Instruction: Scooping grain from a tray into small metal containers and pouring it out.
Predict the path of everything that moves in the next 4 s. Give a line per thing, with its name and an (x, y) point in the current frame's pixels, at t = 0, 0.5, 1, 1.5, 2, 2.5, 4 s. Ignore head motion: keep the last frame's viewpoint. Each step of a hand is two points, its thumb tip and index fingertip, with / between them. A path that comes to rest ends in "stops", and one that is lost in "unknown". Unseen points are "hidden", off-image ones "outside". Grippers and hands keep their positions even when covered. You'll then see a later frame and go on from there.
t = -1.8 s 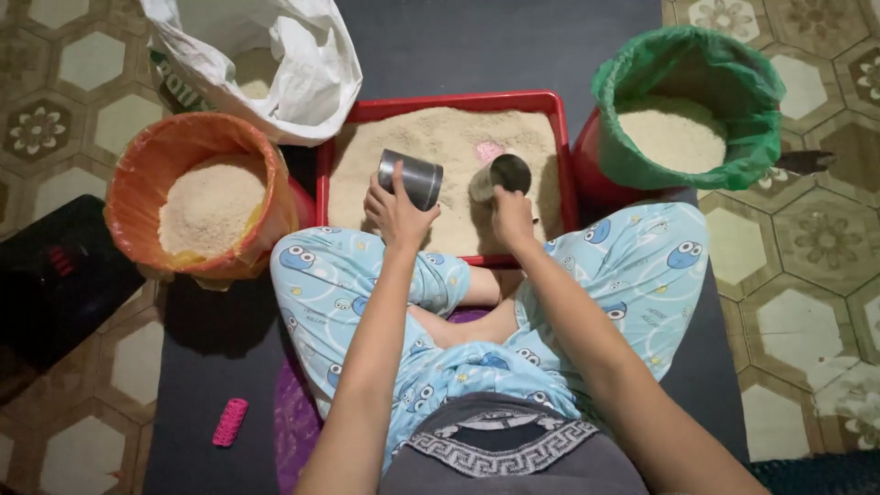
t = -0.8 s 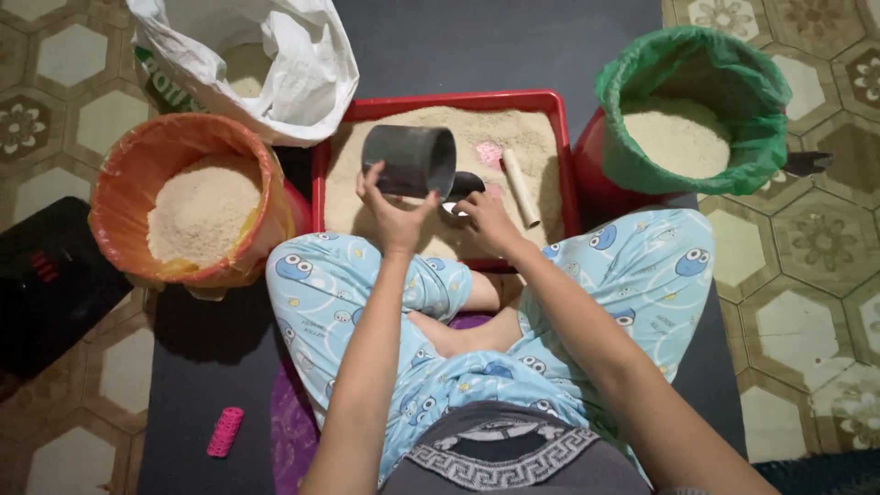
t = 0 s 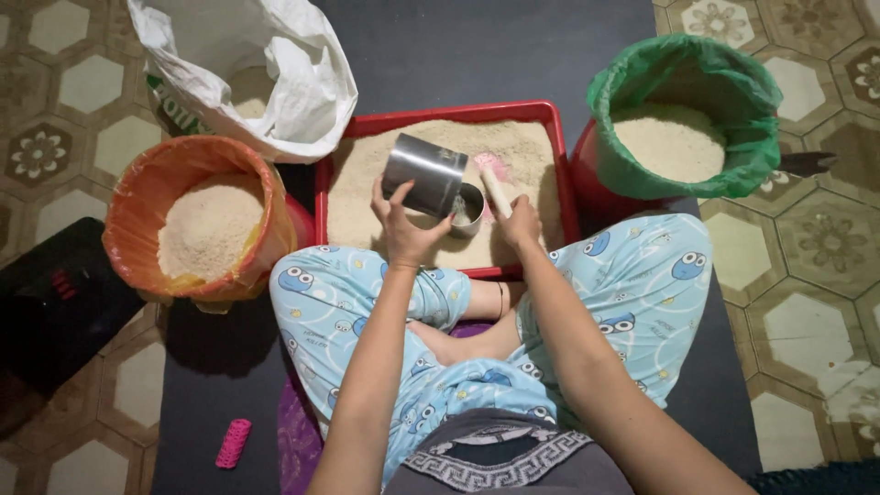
large grey metal can: (425, 175) (380, 200) (383, 211) (381, 212) (381, 212) (385, 211) (402, 173)
small shiny metal can: (465, 210) (465, 210) (465, 210) (456, 216) (447, 205) (459, 214) (457, 214)
white leveling stick: (499, 199) (477, 185) (467, 230) (483, 255) (517, 200) (524, 195) (524, 184)
left hand: (451, 219)/(412, 184) (419, 212)/(374, 190) (420, 210)/(413, 192) (462, 244)/(447, 232) (469, 225)/(441, 223) (429, 225)/(394, 189) (436, 204)/(399, 185)
right hand: (496, 216)/(513, 207) (477, 202)/(489, 190) (499, 242)/(490, 221) (502, 242)/(496, 239) (518, 215)/(524, 193) (475, 241)/(470, 233) (520, 215)/(536, 197)

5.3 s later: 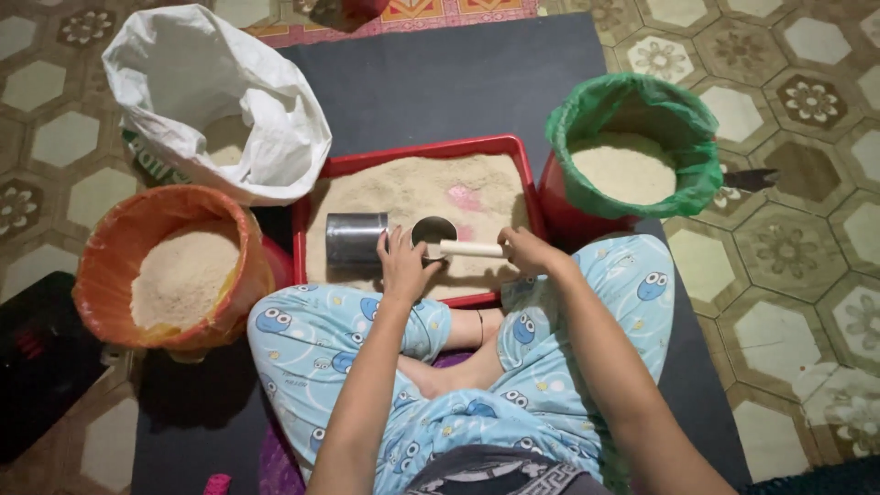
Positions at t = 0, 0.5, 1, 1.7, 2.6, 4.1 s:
large grey metal can: (356, 239) (356, 239) (356, 239) (356, 239) (356, 239) (372, 227)
small shiny metal can: (433, 239) (300, 238) (142, 271) (168, 258) (345, 233) (459, 212)
white leveling stick: (477, 249) (488, 216) (489, 214) (491, 215) (491, 215) (493, 223)
left hand: (441, 266)/(424, 255) (327, 240)/(264, 247) (84, 304)/(104, 272) (108, 284)/(133, 255) (342, 236)/(309, 238) (411, 246)/(363, 215)
right hand: (518, 263)/(502, 245) (507, 240)/(503, 214) (484, 248)/(488, 221) (483, 255)/(486, 228) (484, 256)/(487, 233) (460, 225)/(466, 215)

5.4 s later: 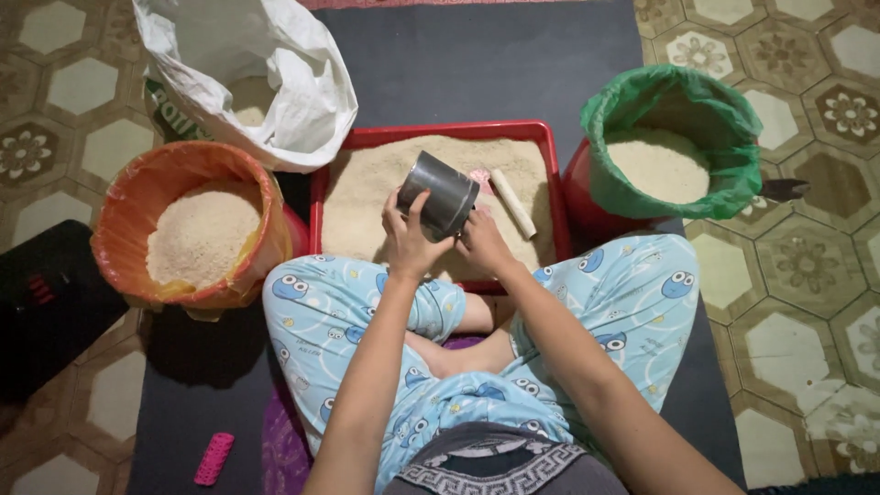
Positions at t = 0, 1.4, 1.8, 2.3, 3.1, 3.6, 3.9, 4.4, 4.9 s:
large grey metal can: (440, 194) (371, 210) stops
small shiny metal can: (462, 227) (459, 215) (437, 215) (195, 198) (174, 204) (414, 214) (454, 227) (454, 232) (430, 247)
white leveling stick: (513, 203) (471, 249) (462, 262) (500, 201) (502, 200) (501, 204) (509, 209) stops
left hand: (451, 236)/(427, 191) (461, 226)/(446, 217) (458, 224)/(430, 226) (126, 206)/(141, 182) (120, 217)/(142, 194) (433, 224)/(401, 210) (452, 252)/(448, 244) (399, 225)/(355, 194) (409, 220)/(353, 189)
right hand: (455, 244)/(461, 230) (494, 246)/(491, 237) (477, 259)/(482, 253) (501, 225)/(506, 199) (489, 235)/(497, 206) (481, 235)/(486, 207) (467, 250)/(456, 210) (464, 255)/(451, 249) (441, 269)/(432, 268)

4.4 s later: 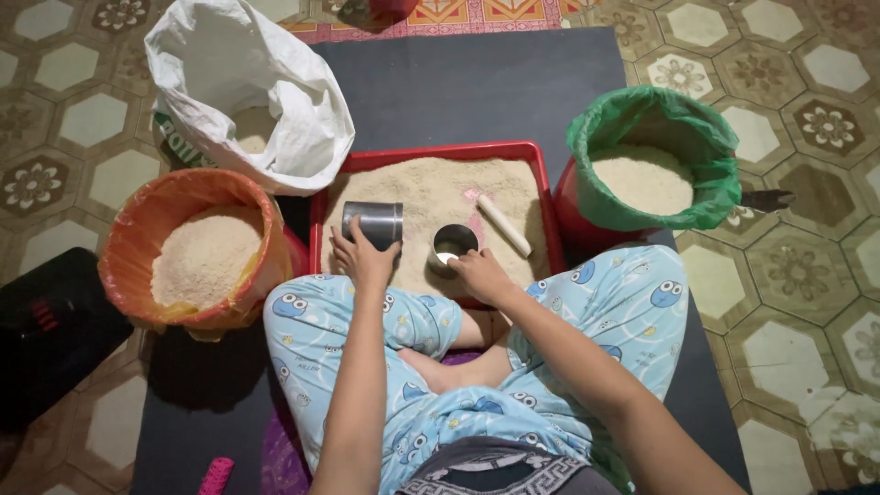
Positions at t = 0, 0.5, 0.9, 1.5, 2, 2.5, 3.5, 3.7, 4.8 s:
large grey metal can: (373, 226) (373, 223) (374, 224) (403, 223) (395, 203) (445, 211) (380, 227) stops
small shiny metal can: (454, 249) (431, 264) (467, 228) (457, 237) (455, 233) (459, 244) (457, 239) (457, 239) (435, 219)
white leveling stick: (503, 226) (503, 226) (503, 226) (503, 226) (503, 226) (503, 226) (494, 222) (478, 203) (451, 268)
left hand: (400, 243)/(357, 215) (409, 238)/(355, 210) (411, 239)/(355, 206) (426, 236)/(374, 214) (412, 223)/(357, 207) (458, 254)/(435, 208) (415, 231)/(391, 216) (415, 231)/(400, 220) (453, 240)/(429, 230)
right hand: (464, 271)/(451, 266) (442, 285)/(432, 284) (465, 255)/(464, 253) (469, 239)/(467, 232) (464, 258)/(451, 252) (467, 259)/(467, 258) (498, 237)/(509, 228) (484, 222)/(492, 209) (469, 275)/(464, 264)

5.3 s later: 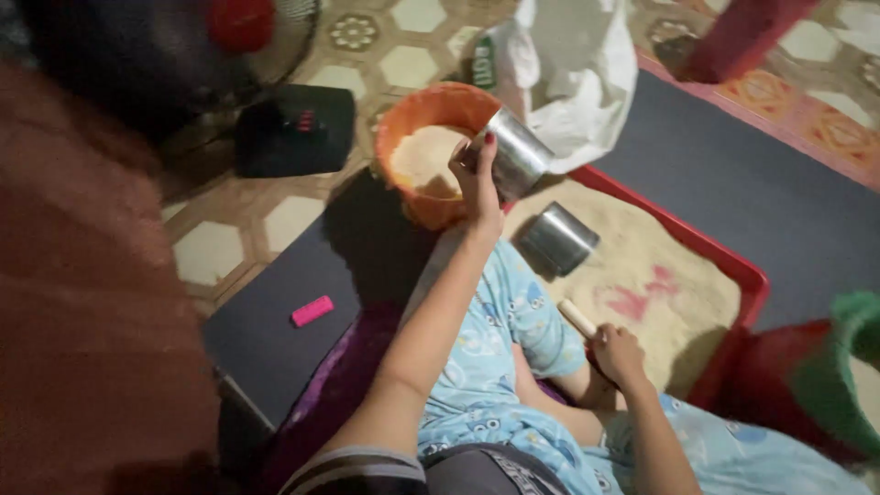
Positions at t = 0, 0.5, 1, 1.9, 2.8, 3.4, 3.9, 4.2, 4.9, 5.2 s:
large grey metal can: (558, 239) (558, 239) (558, 239) (558, 239) (575, 229) (579, 238) (603, 256) (614, 239) (650, 265) (609, 232)
small shiny metal can: (509, 154) (469, 150) (501, 161) (633, 302) (625, 216) (674, 314) (669, 293) (647, 299) stops
left hand: (490, 130)/(464, 139) (430, 137)/(447, 135) (477, 133)/(487, 139) (604, 288)/(618, 267) (588, 263)/(568, 209) (592, 269)/(574, 217) (602, 262)/(566, 233) (603, 246)/(570, 226) (629, 309)/(630, 258) (615, 273)/(590, 222)
right hand: (596, 339)/(600, 335) (601, 343)/(606, 333) (587, 344)/(592, 333) (599, 330)/(610, 313) (617, 236)/(605, 233) (652, 320)/(654, 319) (670, 306)/(672, 298) (624, 315)/(623, 305) (625, 324)/(623, 313) (631, 322)/(629, 309)

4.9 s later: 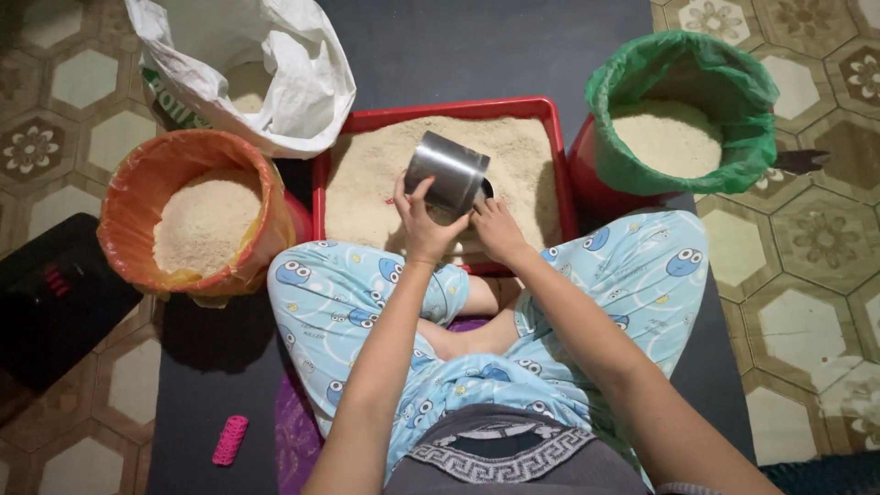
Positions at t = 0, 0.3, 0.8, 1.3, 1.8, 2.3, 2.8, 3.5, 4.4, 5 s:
large grey metal can: (447, 173) (394, 173) (390, 197) (392, 199) (389, 199) (398, 210) stops
small shiny metal can: (478, 195) (480, 195) (477, 197) (477, 197) (477, 197) (476, 198) (437, 186) (171, 206) (404, 173) (472, 196)
white leveling stick: (449, 249) (449, 249) (440, 254) (454, 216) (468, 182) (462, 214) (456, 242) (448, 240) (446, 250) hidden
left hand: (468, 216)/(432, 178) (433, 198)/(376, 174) (425, 207)/(380, 182) (390, 187)/(371, 188) (399, 191)/(382, 188) (472, 227)/(466, 204) (458, 204)/(425, 209) (128, 242)/(143, 215) (396, 184)/(384, 187) (474, 207)/(474, 189)
right hand: (482, 225)/(475, 217) (485, 219)/(476, 210) (463, 252)/(458, 243) (475, 228)/(472, 212) (478, 205)/(484, 189) (473, 244)/(472, 236) (472, 243)/(465, 233) (463, 244)/(467, 236) (467, 250)/(464, 244) (483, 213)/(479, 206)

